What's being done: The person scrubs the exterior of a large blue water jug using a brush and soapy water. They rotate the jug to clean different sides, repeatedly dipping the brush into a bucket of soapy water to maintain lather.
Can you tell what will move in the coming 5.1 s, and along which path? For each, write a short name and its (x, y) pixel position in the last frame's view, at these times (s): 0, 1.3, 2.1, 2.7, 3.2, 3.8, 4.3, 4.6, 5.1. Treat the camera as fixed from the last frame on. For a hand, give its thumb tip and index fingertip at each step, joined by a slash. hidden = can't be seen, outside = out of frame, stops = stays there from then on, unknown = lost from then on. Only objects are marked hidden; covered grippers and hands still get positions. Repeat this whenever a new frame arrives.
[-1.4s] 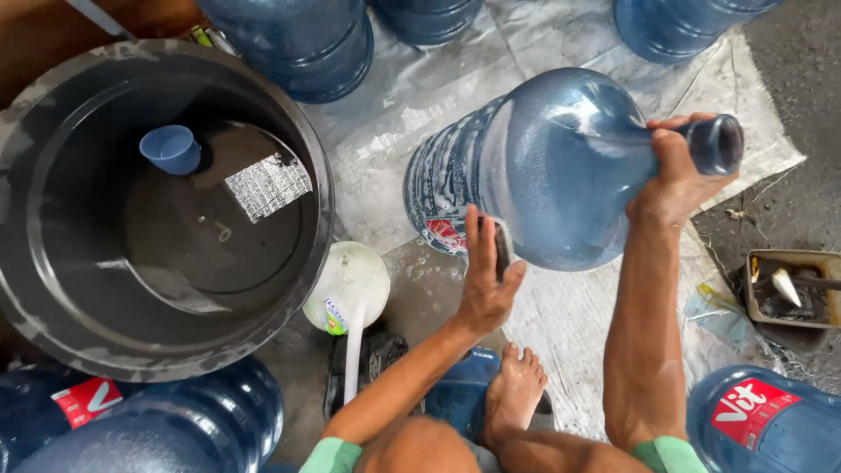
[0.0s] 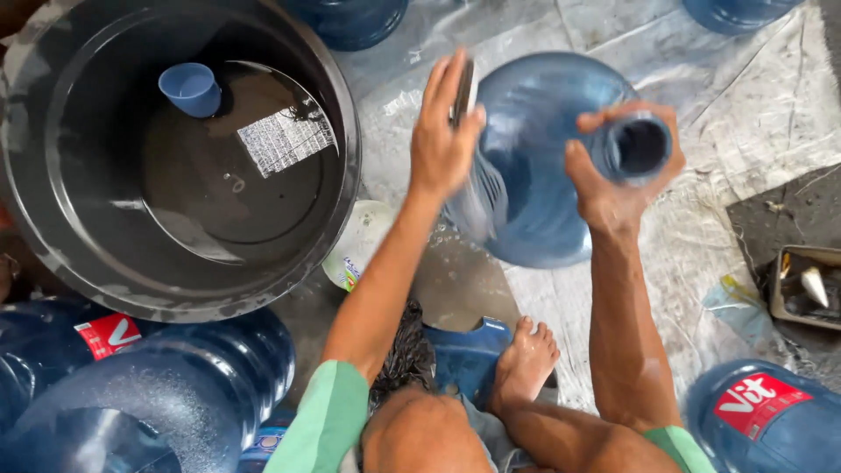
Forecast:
large blue water jug: (552, 160) (615, 163) (596, 183) (597, 148) (568, 161) (583, 166) (575, 170) (582, 193) (585, 183)
dark hand scrub brush: (464, 92) (549, 247) (556, 82) (559, 215) (529, 218) (549, 111) (507, 108) (520, 250) (530, 178)
left hand: (483, 123)/(464, 66) (563, 259)/(548, 214) (562, 120)/(564, 53) (569, 219)/(593, 183) (543, 230)/(563, 181) (554, 150)/(562, 91) (516, 140)/(514, 80) (539, 249)/(514, 204) (546, 196)/(528, 139)
right hand: (579, 134)/(617, 114) (780, 188)/(819, 180) (713, 208)/(742, 188) (701, 156)/(725, 140) (589, 155)/(624, 143) (654, 163)/(690, 156) (659, 178)/(694, 162) (724, 195)/(756, 198) (727, 208)/(756, 196)

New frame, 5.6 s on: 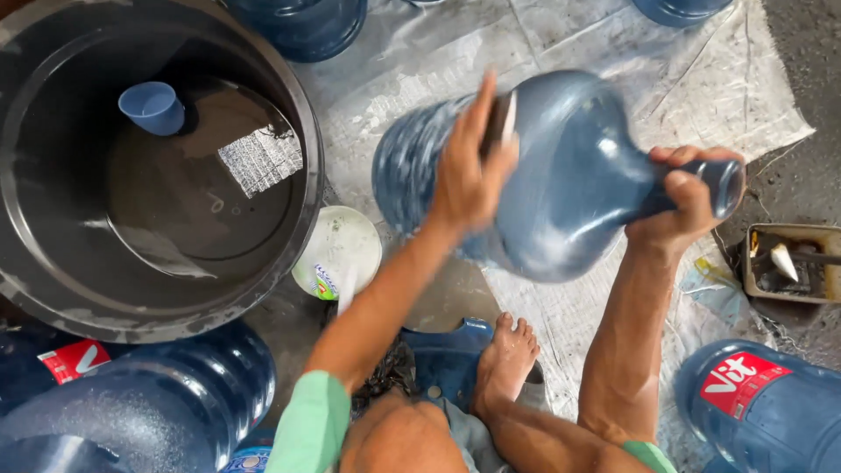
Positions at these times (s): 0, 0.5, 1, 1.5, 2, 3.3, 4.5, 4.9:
large blue water jug: (539, 175) (553, 162) (555, 154) (539, 141) (517, 133) (548, 182) (565, 174) (566, 172)
dark hand scrub brush: (499, 125) (486, 93) (477, 62) (466, 113) (479, 207) (343, 231) (551, 138) (526, 144)
left hand: (513, 151)/(493, 91) (503, 118)/(485, 59) (490, 94)/(475, 41) (485, 134)/(478, 81) (494, 217)/(497, 173) (346, 241)/(347, 245) (550, 181)/(567, 112) (533, 166)/(546, 106)
right hand: (676, 178)/(700, 162) (650, 175)/(683, 160) (612, 155)/(643, 140) (547, 132)/(582, 114) (520, 128)/(558, 109) (665, 184)/(702, 159) (653, 167)/(675, 152) (672, 144)/(693, 132)

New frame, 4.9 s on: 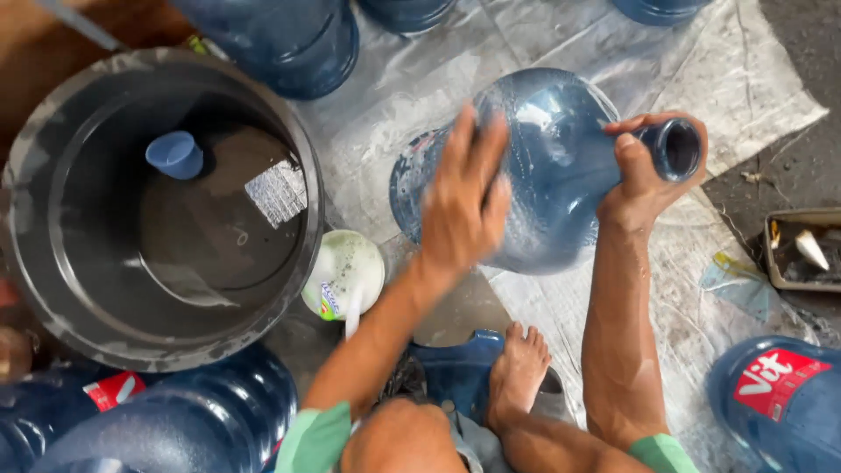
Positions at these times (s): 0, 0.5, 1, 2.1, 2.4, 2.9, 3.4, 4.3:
large blue water jug: (532, 173) (530, 164) (533, 163) (495, 176) (497, 165) (475, 177) (471, 174) (456, 142)
dark hand scrub brush: (489, 151) (462, 200) (480, 248) (456, 90) (464, 191) (455, 121) (441, 173) (479, 238)
left hand: (501, 171)/(499, 115) (468, 203)/(436, 154) (499, 256)/(475, 225) (473, 119)/(459, 53) (487, 202)/(487, 152) (473, 146)/(466, 90) (458, 190)/(452, 140) (480, 253)/(482, 216)
right hand: (628, 138)/(648, 124) (627, 152)/(652, 133) (657, 140)/(703, 139) (558, 172)/(592, 151) (533, 150)/(579, 135) (472, 205)/(509, 174) (489, 180)/(526, 159) (445, 139)/(479, 110)

